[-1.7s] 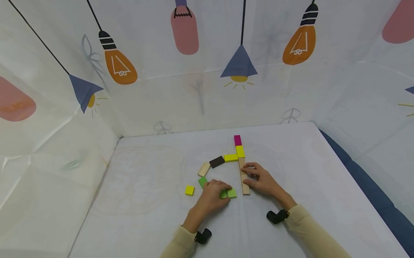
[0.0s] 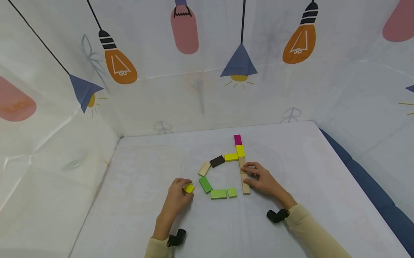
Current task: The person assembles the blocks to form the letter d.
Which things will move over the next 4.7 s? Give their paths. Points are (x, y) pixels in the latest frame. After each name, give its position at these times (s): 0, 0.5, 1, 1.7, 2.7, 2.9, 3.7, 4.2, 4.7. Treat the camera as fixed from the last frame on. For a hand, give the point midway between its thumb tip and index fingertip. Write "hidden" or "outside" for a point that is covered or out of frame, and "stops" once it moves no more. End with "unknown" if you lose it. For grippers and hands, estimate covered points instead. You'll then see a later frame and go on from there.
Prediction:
small yellow square block: (190, 188) (191, 187) (193, 184) (216, 187) (238, 189) stops
left hand: (192, 191) (192, 189) (196, 186) (219, 191) (243, 192) (243, 192) (242, 192) (233, 191) (214, 190)

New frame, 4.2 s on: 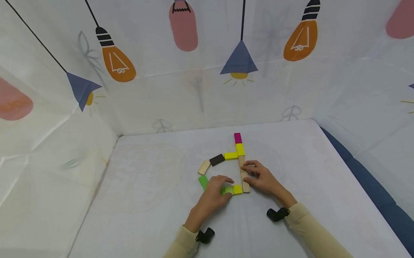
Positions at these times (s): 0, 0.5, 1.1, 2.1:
left hand: (233, 190) (214, 190) (211, 191) (210, 190)

